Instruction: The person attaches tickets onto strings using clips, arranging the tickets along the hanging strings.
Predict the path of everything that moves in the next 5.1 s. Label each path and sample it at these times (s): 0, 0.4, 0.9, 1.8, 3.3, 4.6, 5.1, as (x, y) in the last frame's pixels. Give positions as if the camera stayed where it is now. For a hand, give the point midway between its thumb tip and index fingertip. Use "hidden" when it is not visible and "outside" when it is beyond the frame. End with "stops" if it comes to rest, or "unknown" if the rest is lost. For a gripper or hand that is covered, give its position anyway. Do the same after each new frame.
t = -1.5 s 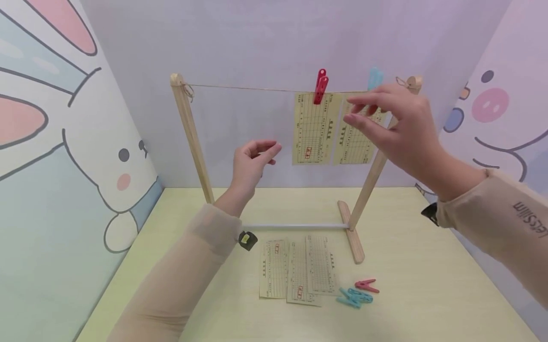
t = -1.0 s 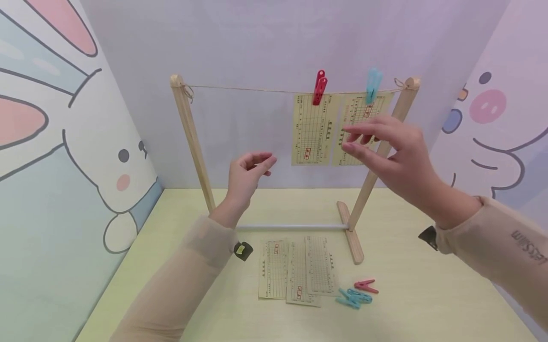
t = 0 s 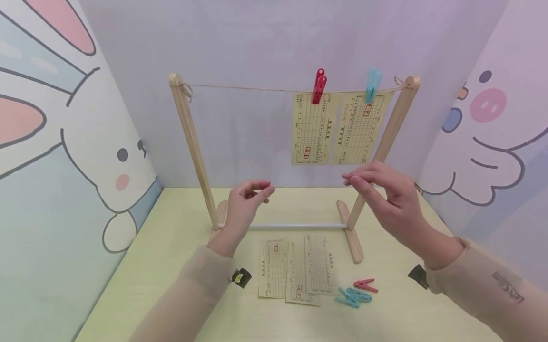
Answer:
left hand: (272, 186) (268, 191) (266, 199) (267, 215) (261, 240) (261, 263) (260, 264)
right hand: (352, 182) (353, 193) (352, 201) (359, 213) (374, 249) (374, 283) (372, 291)

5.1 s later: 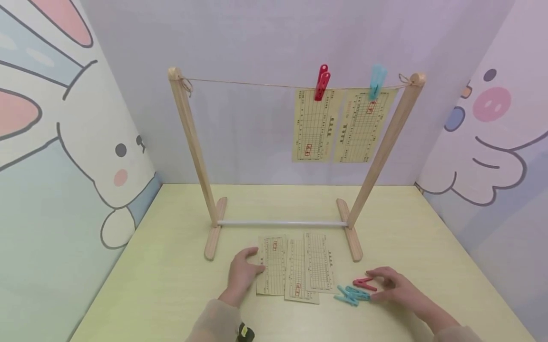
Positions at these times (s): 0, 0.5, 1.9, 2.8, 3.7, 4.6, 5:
yellow paper ticket: (271, 266) (270, 269) (275, 270) (275, 271) (273, 269) (268, 257) (266, 242)
red clothespin: (364, 284) (364, 284) (364, 282) (364, 282) (364, 282) (368, 268) (366, 253)
left hand: (259, 262) (259, 262) (261, 266) (258, 264) (261, 269) (258, 259) (255, 246)
right hand: (372, 290) (371, 291) (372, 289) (372, 289) (372, 289) (379, 269) (377, 253)

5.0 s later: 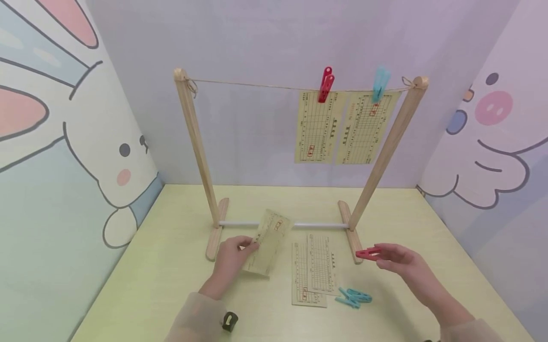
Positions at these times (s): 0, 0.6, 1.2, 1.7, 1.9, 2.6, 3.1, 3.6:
yellow paper ticket: (268, 243) (269, 224) (268, 208) (268, 195) (269, 191) (271, 178) (272, 171) hidden
red clothespin: (368, 255) (370, 228) (367, 210) (367, 189) (365, 182) (354, 159) (349, 144) hidden
left hand: (256, 247) (255, 231) (255, 215) (255, 203) (256, 199) (257, 186) (258, 179) unknown
right hand: (379, 255) (382, 228) (380, 211) (382, 190) (380, 184) (368, 160) (360, 143) unknown

